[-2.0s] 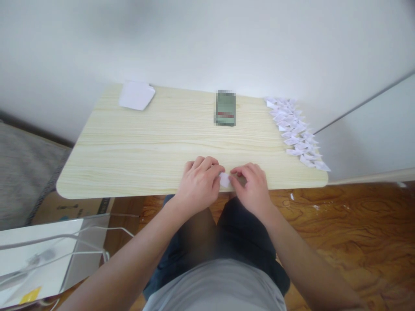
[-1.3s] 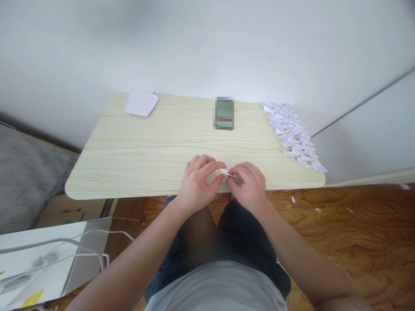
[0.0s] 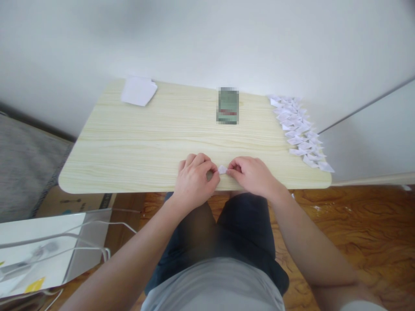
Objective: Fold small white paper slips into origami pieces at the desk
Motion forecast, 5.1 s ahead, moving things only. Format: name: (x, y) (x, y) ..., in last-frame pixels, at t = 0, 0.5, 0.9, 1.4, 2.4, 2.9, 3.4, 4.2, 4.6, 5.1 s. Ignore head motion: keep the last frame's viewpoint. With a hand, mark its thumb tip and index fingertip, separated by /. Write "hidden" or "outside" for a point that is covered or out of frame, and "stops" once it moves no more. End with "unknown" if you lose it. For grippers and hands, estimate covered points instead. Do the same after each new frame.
left hand: (216, 172)/(217, 174) (214, 172)/(215, 174) (216, 172)/(218, 168) (211, 174)/(222, 167) (219, 170)/(220, 169) (216, 169)/(219, 168) (218, 169)/(218, 168) (214, 165)/(221, 165) (216, 166)/(218, 161) (217, 168)/(219, 169)
right hand: (228, 171)/(230, 173) (226, 168)/(231, 172) (224, 168)/(231, 171) (231, 168)/(228, 170) (224, 169)/(223, 166) (224, 170)/(222, 164) (224, 170)/(223, 164) (227, 165)/(224, 163) (223, 169)/(228, 164) (222, 171)/(222, 164)

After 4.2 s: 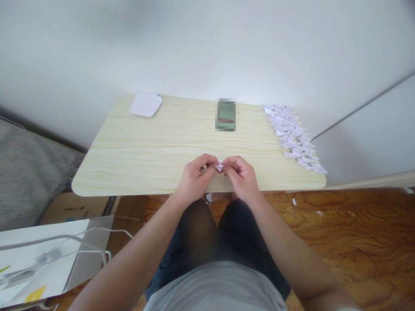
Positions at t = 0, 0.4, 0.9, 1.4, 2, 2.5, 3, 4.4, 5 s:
small folded white origami piece: (219, 167) (220, 166) (220, 169) (218, 172) (219, 173) (219, 175) (220, 171) (223, 169) (225, 169)
left hand: (214, 167)/(219, 167) (215, 168)/(217, 164) (216, 170)/(218, 171) (215, 172)/(217, 174) (217, 173)/(220, 175) (216, 174)/(218, 176) (210, 170)/(213, 170) (219, 171)/(221, 173) (218, 170)/(217, 178)
right hand: (225, 167)/(222, 166) (222, 171)/(226, 166) (221, 173)/(221, 166) (222, 173)/(220, 174) (223, 174)/(221, 176) (223, 175)/(223, 177) (226, 176)/(223, 167) (225, 173)/(224, 174) (222, 171)/(222, 172)

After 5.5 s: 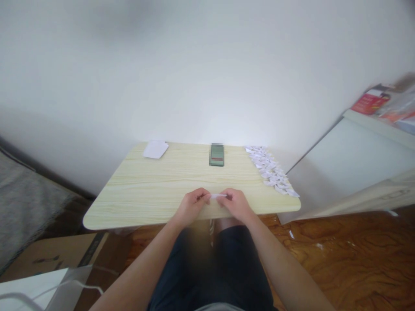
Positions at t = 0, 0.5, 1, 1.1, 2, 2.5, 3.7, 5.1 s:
small folded white origami piece: (218, 196) (218, 194) (226, 194) (243, 190) hidden hidden hidden hidden
white paper slip: (155, 149) (155, 149) (155, 149) (155, 149) (155, 149) (156, 150) (150, 132) (206, 115)
left hand: (209, 196)/(209, 202) (210, 195)/(212, 200) (218, 197)/(221, 194) (217, 196)/(218, 190) (177, 166)/(177, 163) (160, 153)/(156, 154) (145, 126)/(142, 130) (196, 104)/(200, 110)
right hand: (219, 197)/(220, 202) (226, 193)/(223, 191) (235, 193)/(233, 193) (251, 189)/(249, 190) (253, 173)/(255, 175) (203, 161)/(203, 164) (199, 162)/(199, 164) (211, 116)/(203, 105)

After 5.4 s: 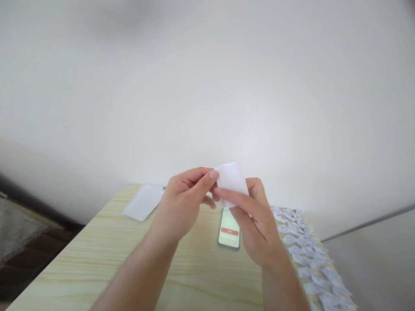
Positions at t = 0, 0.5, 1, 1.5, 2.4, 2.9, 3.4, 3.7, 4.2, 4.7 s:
white paper slip: (231, 182) (221, 180) (241, 189) (245, 188) (241, 187) (250, 180) (247, 187) (245, 196) (237, 199) (238, 199)
left hand: (218, 173)/(222, 184) (217, 174)/(216, 181) (228, 182)/(231, 194) (232, 187)/(230, 189) (228, 181)/(226, 188) (238, 190)/(235, 190) (234, 189)/(232, 194) (235, 199)/(234, 205) (232, 187)/(228, 192) (233, 186)/(227, 193)
right hand: (234, 204)/(219, 191) (226, 211)/(219, 186) (244, 188)/(241, 198) (242, 195)/(238, 200) (243, 193)/(237, 203) (248, 187)/(246, 191) (241, 194)/(241, 191) (249, 187)/(248, 188) (244, 190)/(241, 193) (245, 190)/(244, 195)

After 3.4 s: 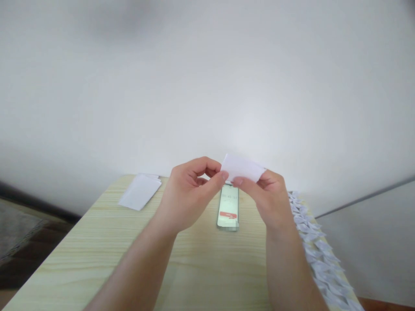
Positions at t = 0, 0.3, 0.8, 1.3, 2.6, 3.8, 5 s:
white paper slip: (242, 169) (240, 180) (230, 184) (230, 184) (232, 169) (232, 173) (240, 180)
left hand: (228, 174)/(227, 178) (230, 183)/(228, 190) (226, 171)/(222, 177) (226, 170)/(221, 178) (226, 168)/(221, 174) (226, 171)/(227, 160) (233, 175)/(233, 177)
right hand: (236, 178)/(236, 175) (245, 170)/(243, 171) (239, 174)/(236, 177) (240, 174)/(239, 179) (241, 176)/(239, 183) (241, 178)/(240, 172) (244, 169)/(240, 174)

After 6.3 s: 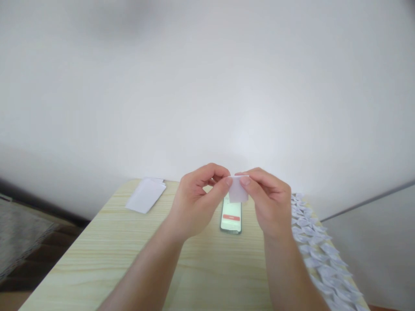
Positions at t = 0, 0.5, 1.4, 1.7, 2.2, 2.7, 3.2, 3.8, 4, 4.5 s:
white paper slip: (238, 188) (234, 184) (239, 191) (242, 194) (240, 178) (241, 183) (233, 187) (237, 186) (239, 184) (240, 183)
left hand: (231, 180)/(230, 185) (227, 175)/(226, 182) (229, 185)/(232, 177) (231, 195)/(233, 190) (231, 189)/(228, 187) (232, 190)/(228, 189) (227, 182)/(228, 193) (230, 182)/(232, 193) (233, 188)/(231, 192) (234, 186)/(231, 189)
right hand: (243, 178)/(238, 179) (238, 181)/(232, 190) (249, 178)/(247, 186) (245, 177)/(247, 188) (242, 202)/(243, 183) (244, 196)/(242, 184) (236, 193)/(234, 193) (238, 184)/(241, 185) (241, 182)/(244, 182) (241, 181)/(246, 182)

